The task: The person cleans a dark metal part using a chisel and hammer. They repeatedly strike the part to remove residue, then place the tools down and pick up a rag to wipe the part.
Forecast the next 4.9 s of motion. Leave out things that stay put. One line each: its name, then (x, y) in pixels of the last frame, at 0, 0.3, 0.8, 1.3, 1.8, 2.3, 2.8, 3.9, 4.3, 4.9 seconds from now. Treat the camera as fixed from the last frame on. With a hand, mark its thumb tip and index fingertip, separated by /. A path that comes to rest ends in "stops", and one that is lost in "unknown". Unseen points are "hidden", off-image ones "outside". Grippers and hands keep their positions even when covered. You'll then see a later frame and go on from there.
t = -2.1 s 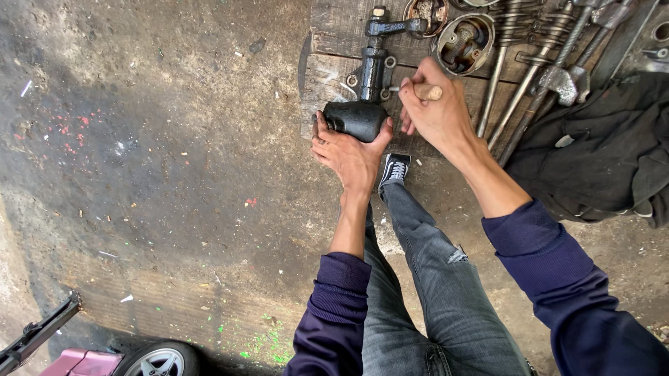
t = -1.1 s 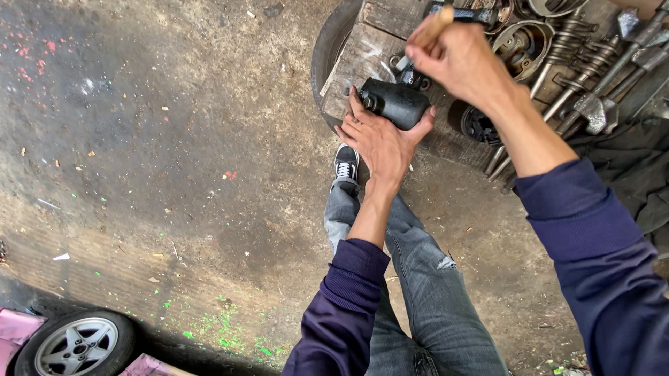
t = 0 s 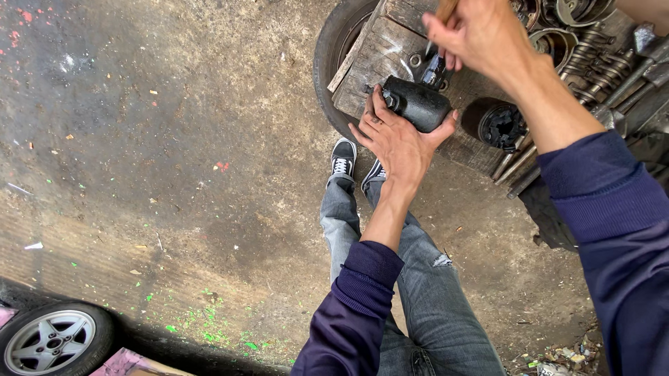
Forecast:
wooden-handled chisel: (440, 21) (451, 15) (452, 14) (440, 28) (441, 40) (452, 26) (484, 44) outside outside outside
dark wooden wire brush: hidden hidden hidden hidden hidden hidden hidden (558, 176) (558, 176) (544, 192)
left hand: (460, 119)/(374, 90) (459, 121)/(374, 91) (461, 119)/(374, 91) (461, 118)/(374, 88) (459, 118)/(373, 90) (459, 121)/(373, 90) (458, 122)/(370, 91) outside outside outside
right hand: (429, 17)/(438, 31) (430, 25)/(441, 39) (431, 21)/(441, 34) (427, 30)/(438, 45) (429, 34)/(440, 48) (444, 15)/(449, 33) (455, 47)/(459, 37) outside outside outside

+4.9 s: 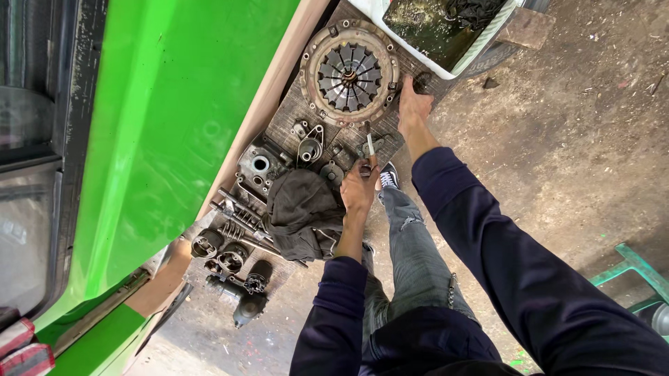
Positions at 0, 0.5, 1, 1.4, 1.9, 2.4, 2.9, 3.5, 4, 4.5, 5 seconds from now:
wooden-handled chisel: (372, 157) (381, 169) (405, 105) (403, 101) (404, 96) (400, 107) stops
dark wooden wire brush: (420, 84) (410, 109) (440, 139) (417, 137) (421, 120) (406, 111) (313, 137) (257, 183) (287, 192) (286, 186) (286, 186)
left hand: (378, 169)/(366, 164) (387, 180)/(376, 174) (406, 118)/(400, 109) (402, 115)/(398, 111) (405, 114)/(394, 110) (386, 165)/(374, 157) (255, 278)/(256, 255) (242, 322)/(245, 335) (234, 321)/(233, 335) stops
right hand: (406, 79)/(420, 98) (425, 93)/(430, 96) (467, 128)/(471, 130) (435, 132)/(444, 138) (424, 111)/(433, 110) (374, 138)/(385, 127) (259, 275)/(271, 270) (205, 324)/(205, 308) (214, 317)/(206, 310) (223, 312)/(214, 306) (226, 319)/(217, 311)

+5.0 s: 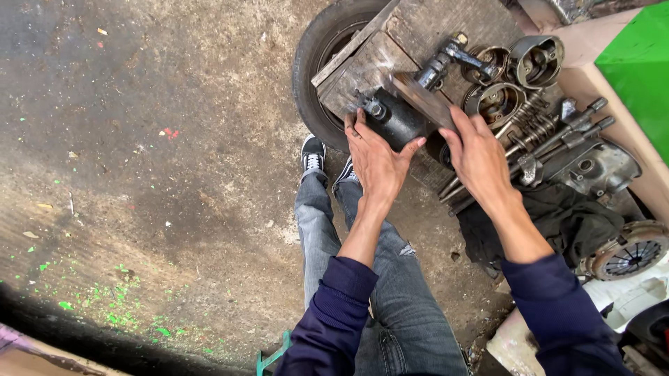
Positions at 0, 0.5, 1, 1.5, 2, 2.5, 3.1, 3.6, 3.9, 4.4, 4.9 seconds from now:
dark wooden wire brush: (426, 102) (427, 65) (417, 92) (413, 59) (454, 5) (427, 85) (424, 94) (511, 17) (508, 18) (491, 34) (482, 45)
right hand: (444, 128)/(454, 102) (448, 103)/(459, 77) (446, 108)/(458, 80) (432, 67)/(459, 42) (457, 34)/(497, 15) (452, 88)/(477, 94) (445, 101)/(472, 110) (497, 52)/(524, 58) (498, 48)/(529, 52) (505, 53)/(533, 51) (507, 48)/(530, 42)

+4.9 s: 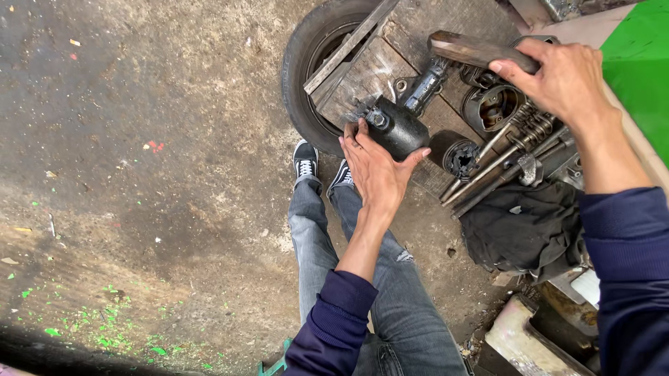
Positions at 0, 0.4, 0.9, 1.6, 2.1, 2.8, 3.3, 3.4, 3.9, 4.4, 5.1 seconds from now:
dark wooden wire brush: (481, 53) (505, 26) (472, 57) (502, 24) (499, 33) (507, 31) (460, 66) (438, 81) (442, 73) (454, 125) (443, 101)
right hand: (508, 56)/(529, 49) (503, 59)/(525, 53) (493, 66)/(516, 64) (504, 58)/(528, 53) (505, 56)/(529, 50) (504, 51)/(529, 49) (460, 92)/(490, 95) (448, 106)/(477, 107) (447, 100)/(473, 104) (460, 144)/(483, 140) (452, 117)/(476, 116)

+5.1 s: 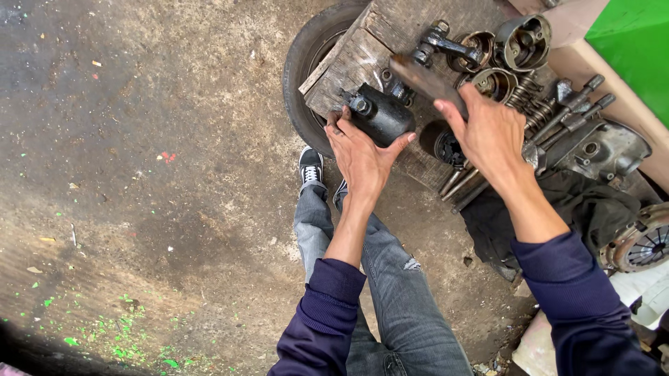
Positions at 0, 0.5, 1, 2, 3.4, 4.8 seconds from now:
dark wooden wire brush: (428, 84) (440, 65) (409, 71) (425, 88) (441, 82) (446, 92)
right hand: (437, 98)/(463, 98) (443, 88)/(469, 88) (417, 86)/(446, 81) (440, 102)/(464, 106) (448, 108)/(468, 113) (432, 78)/(423, 61)

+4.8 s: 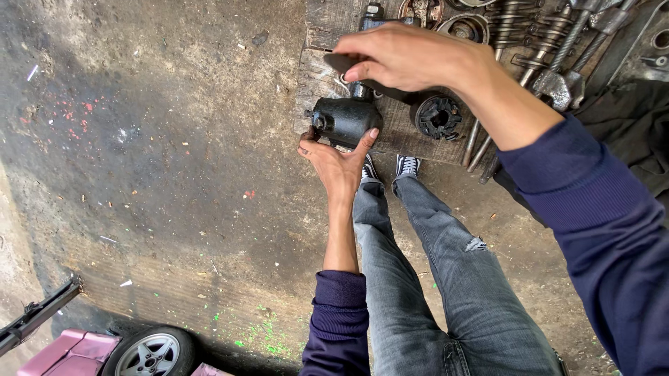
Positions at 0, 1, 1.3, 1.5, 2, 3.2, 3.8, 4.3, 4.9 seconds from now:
dark wooden wire brush: (374, 81) (358, 67) (364, 52) (341, 32) (366, 57) (380, 49) (559, 200) outside outside
left hand: (379, 127)/(318, 131) (379, 126)/(314, 128) (378, 129)/(318, 131) (377, 130)/(317, 133) (377, 128)/(316, 132) (375, 131)/(311, 132) (481, 204)/(466, 184) outside outside
right hand: (348, 79)/(340, 64) (311, 64)/(302, 52) (314, 42)/(306, 27) (309, 28)/(303, 27) (319, 50)/(313, 40) (371, 20)/outside (571, 264)/(556, 244) outside outside

